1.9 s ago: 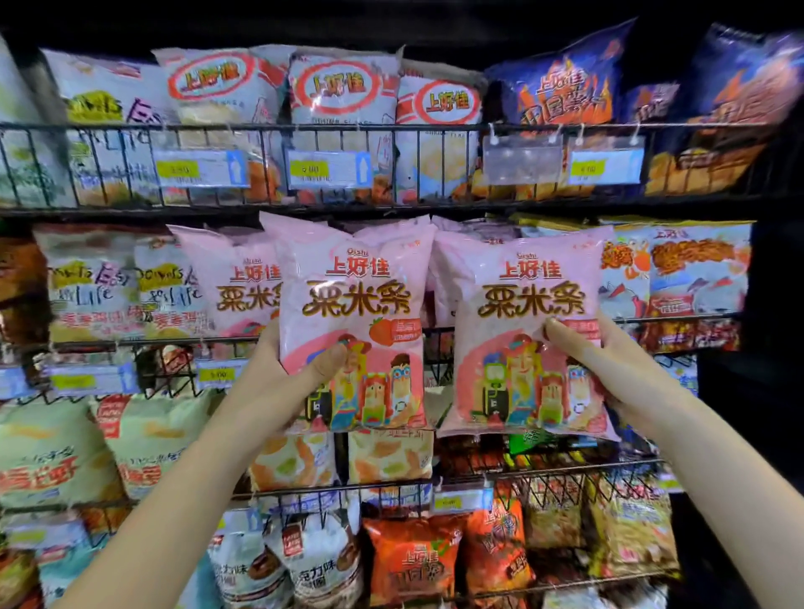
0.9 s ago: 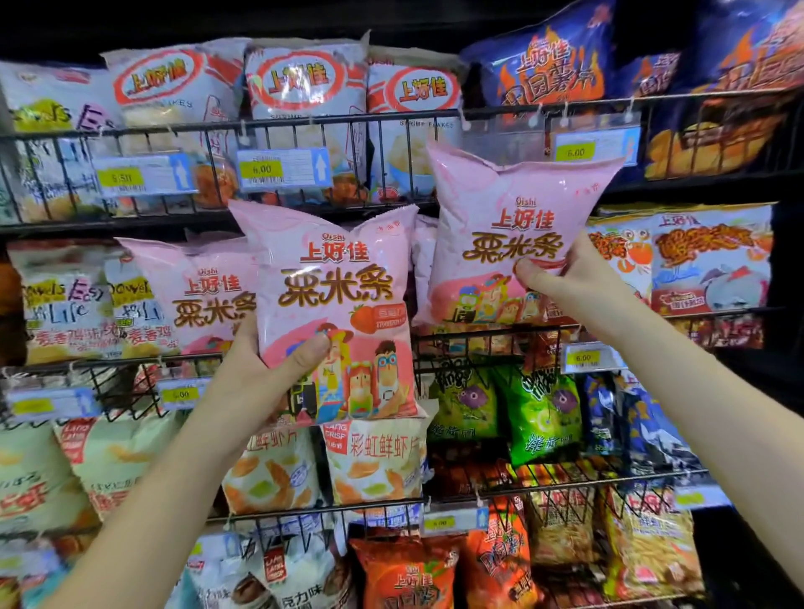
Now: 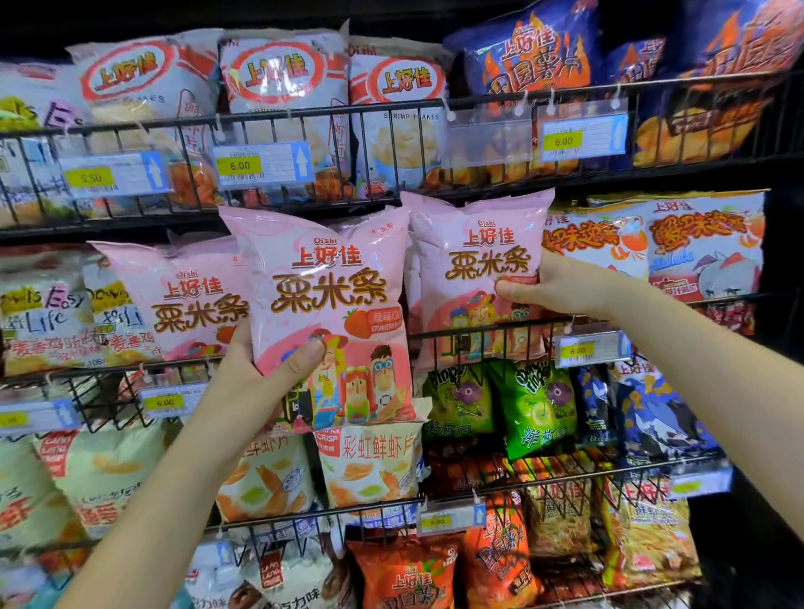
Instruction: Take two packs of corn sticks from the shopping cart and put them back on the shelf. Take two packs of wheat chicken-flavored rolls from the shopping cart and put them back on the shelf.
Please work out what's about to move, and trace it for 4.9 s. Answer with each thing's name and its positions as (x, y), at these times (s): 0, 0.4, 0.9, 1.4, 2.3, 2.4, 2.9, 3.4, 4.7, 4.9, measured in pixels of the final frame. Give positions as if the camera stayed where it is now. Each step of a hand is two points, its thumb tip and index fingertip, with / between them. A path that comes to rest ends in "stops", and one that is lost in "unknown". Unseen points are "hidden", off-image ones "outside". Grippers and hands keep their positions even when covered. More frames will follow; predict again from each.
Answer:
pink corn sticks bag: (327, 314) (347, 313) (360, 317) (338, 236) (341, 281) (337, 291) (341, 306) (335, 301) hidden hidden
left hand: (327, 343)/(297, 308) (346, 331)/(315, 305) (360, 337)/(325, 306) (330, 254)/(301, 234) (313, 291)/(277, 244) (311, 298)/(279, 257) (308, 302)/(282, 279) (322, 349)/(285, 292) unknown
right hand: (496, 288)/(490, 266) (496, 302)/(495, 293) (497, 305)/(521, 302) (364, 264)/(390, 222) (349, 305)/(388, 286) (350, 311)/(393, 291) (351, 320)/(397, 313) (384, 344)/(402, 312) unknown

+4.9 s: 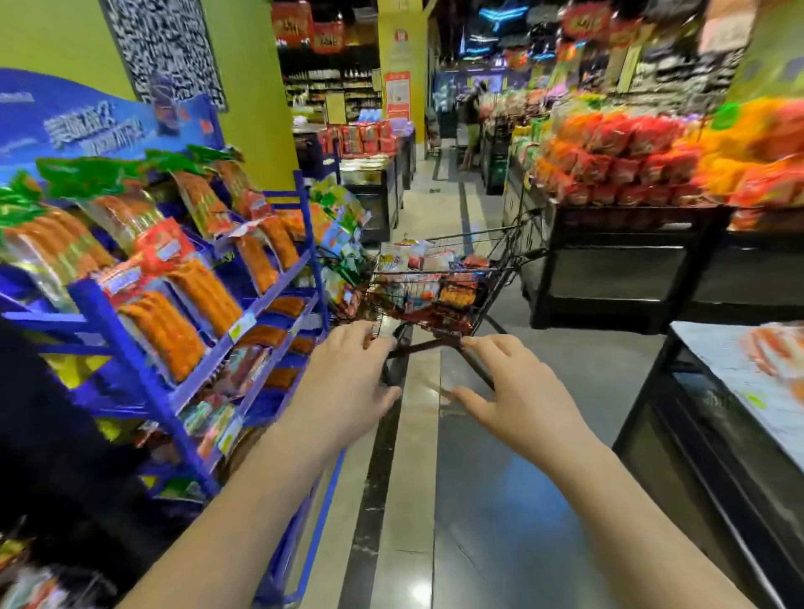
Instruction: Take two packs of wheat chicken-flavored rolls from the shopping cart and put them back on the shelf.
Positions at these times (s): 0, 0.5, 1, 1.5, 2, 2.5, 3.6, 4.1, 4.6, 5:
white wheat chicken-flavor snack bag: hidden (394, 264) (394, 264) (394, 264) (394, 264) (394, 264) (394, 264) (392, 266) (386, 252) (384, 245)
left hand: (405, 384)/(395, 331) (411, 297)/(407, 268) (391, 255)/(391, 239) (404, 241)/(402, 230) (398, 239)/(396, 232) (392, 245)/(389, 240) (392, 265)/(392, 262) (391, 264)/(388, 263) (388, 249)/(380, 249) (387, 240)/(379, 241)
right hand: (453, 385)/(461, 336) (442, 298)/(451, 274) (414, 251)/(421, 236) (424, 237)/(429, 229) (416, 234)/(418, 227) (411, 236)/(414, 233) (418, 247)/(420, 246) (410, 253)/(420, 254) (406, 249)/(416, 257) (407, 236)/(422, 249)

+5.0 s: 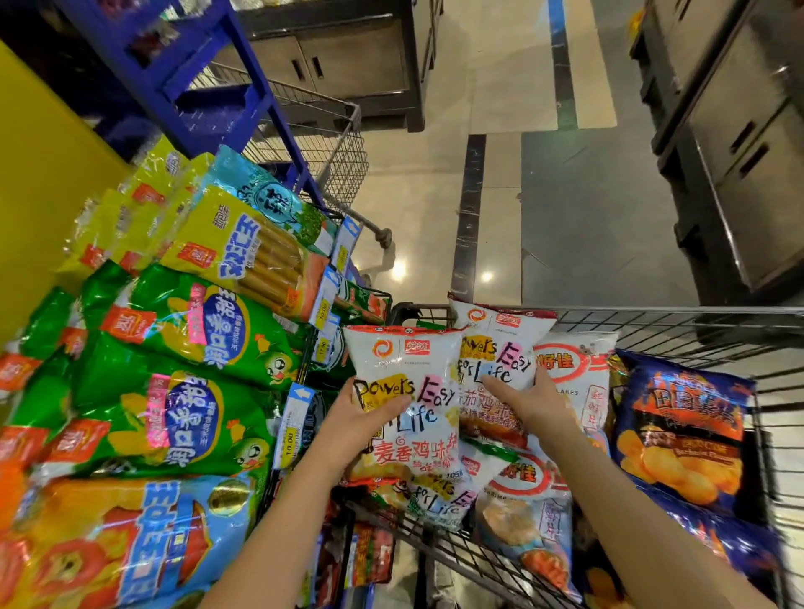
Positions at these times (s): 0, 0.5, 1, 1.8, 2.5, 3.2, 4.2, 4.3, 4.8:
white wheat chicken-flavor snack bag: (402, 407) (417, 376) (416, 409) outside hidden hidden hidden hidden hidden
white tomato chicken-flavor snack bag: (492, 370) (568, 372) (595, 376) outside hidden hidden hidden hidden hidden
left hand: (409, 400)/(385, 379) (423, 352)/(384, 328) (408, 373)/(349, 338) unknown
right hand: (479, 367)/(523, 357) (568, 392)/(594, 361) (624, 411)/(626, 359) outside unknown

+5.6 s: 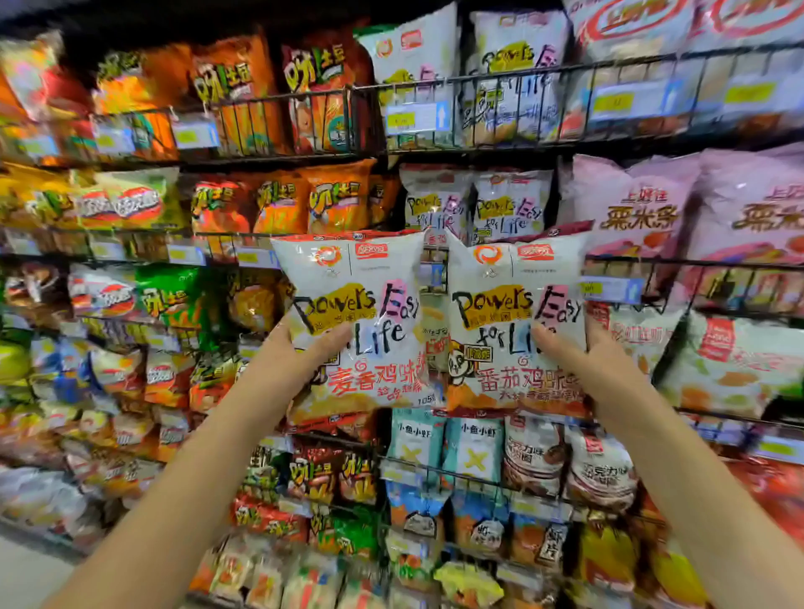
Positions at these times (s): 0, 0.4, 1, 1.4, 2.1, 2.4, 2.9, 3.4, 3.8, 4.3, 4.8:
white wheat chicken-flavor snack bag: (356, 326) (355, 256) (382, 211) (391, 203) (389, 200) (392, 197) (394, 202) (409, 197) (419, 166) (417, 198) (422, 216)
white tomato chicken-flavor snack bag: (516, 321) (494, 259) (510, 193) (514, 161) (506, 210) (507, 221) (510, 225) (510, 219) (488, 200) stops
left hand: (354, 317)/(324, 310) (343, 244)/(338, 234) (367, 201)/(358, 194) (379, 192)/(362, 184) (383, 191)/(375, 185) (385, 191)/(383, 185) (392, 195)/(380, 190) (405, 200)/(399, 185) (414, 174)/(396, 150) (399, 204)/(391, 179) (408, 205)/(398, 194)
right hand: (533, 321)/(536, 298) (491, 260)/(520, 252) (510, 191)/(541, 178) (518, 174)/(536, 153) (512, 220)/(525, 203) (512, 222)/(533, 225) (519, 230)/(549, 232) (510, 229)/(544, 215) (426, 184)/(456, 162) (423, 213)/(454, 185) (426, 219)/(463, 216)

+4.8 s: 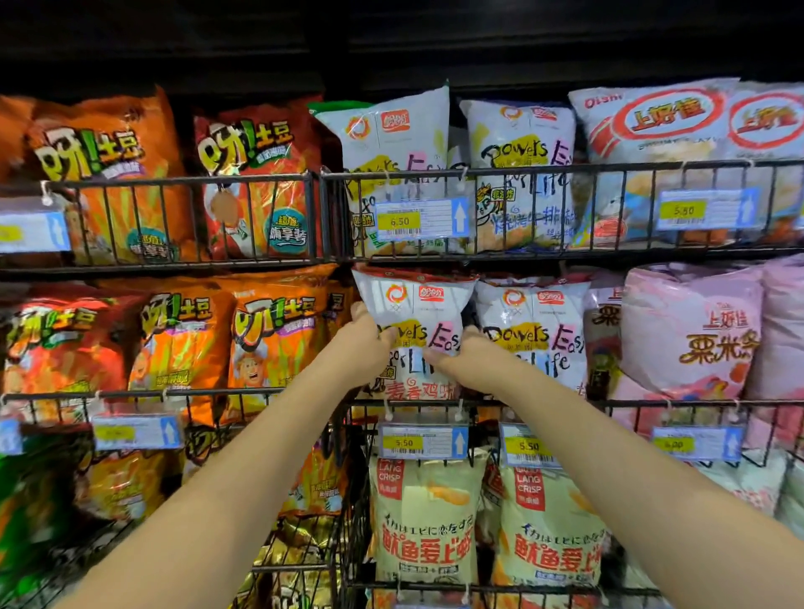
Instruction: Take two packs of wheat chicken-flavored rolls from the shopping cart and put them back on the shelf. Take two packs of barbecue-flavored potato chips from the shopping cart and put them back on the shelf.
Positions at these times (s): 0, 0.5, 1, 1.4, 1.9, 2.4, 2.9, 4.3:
left hand: (394, 328)/(373, 309) (397, 349)/(343, 303) (421, 374)/(380, 329) (598, 453)/(579, 388) outside unknown
right hand: (421, 346)/(459, 334) (423, 352)/(466, 339) (453, 365)/(483, 352) (674, 471)/(677, 389) unknown

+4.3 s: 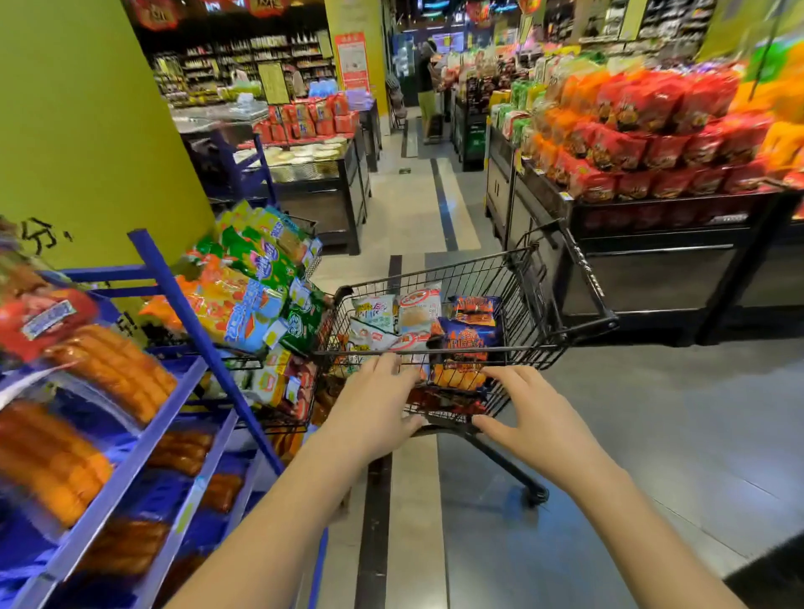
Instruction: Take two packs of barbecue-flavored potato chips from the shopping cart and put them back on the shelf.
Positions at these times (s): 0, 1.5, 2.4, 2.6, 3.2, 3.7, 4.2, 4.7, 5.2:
blue barbecue potato chips bag: (462, 354) (461, 326) (458, 334) (455, 319) (426, 288) (420, 289) (411, 278) (377, 255) (361, 278)
blue barbecue potato chips bag: (472, 311) (472, 311) (472, 311) (472, 311) (473, 316) (470, 320) (472, 288) (447, 260) (410, 267)
left hand: (426, 412)/(420, 370) (451, 345)/(440, 331) (456, 348)/(449, 341) (454, 329)/(446, 324) (424, 287)/(416, 294) (417, 288)/(409, 295) (406, 276)/(398, 281) (373, 246)/(366, 259) (358, 274)/(340, 287)
right hand: (473, 414)/(482, 361) (475, 318)/(484, 308) (486, 321)/(494, 311) (488, 315)/(496, 307) (473, 311)/(492, 315) (465, 319)/(478, 325) (468, 285)/(480, 290) (446, 249)/(452, 257) (418, 255)/(413, 257)

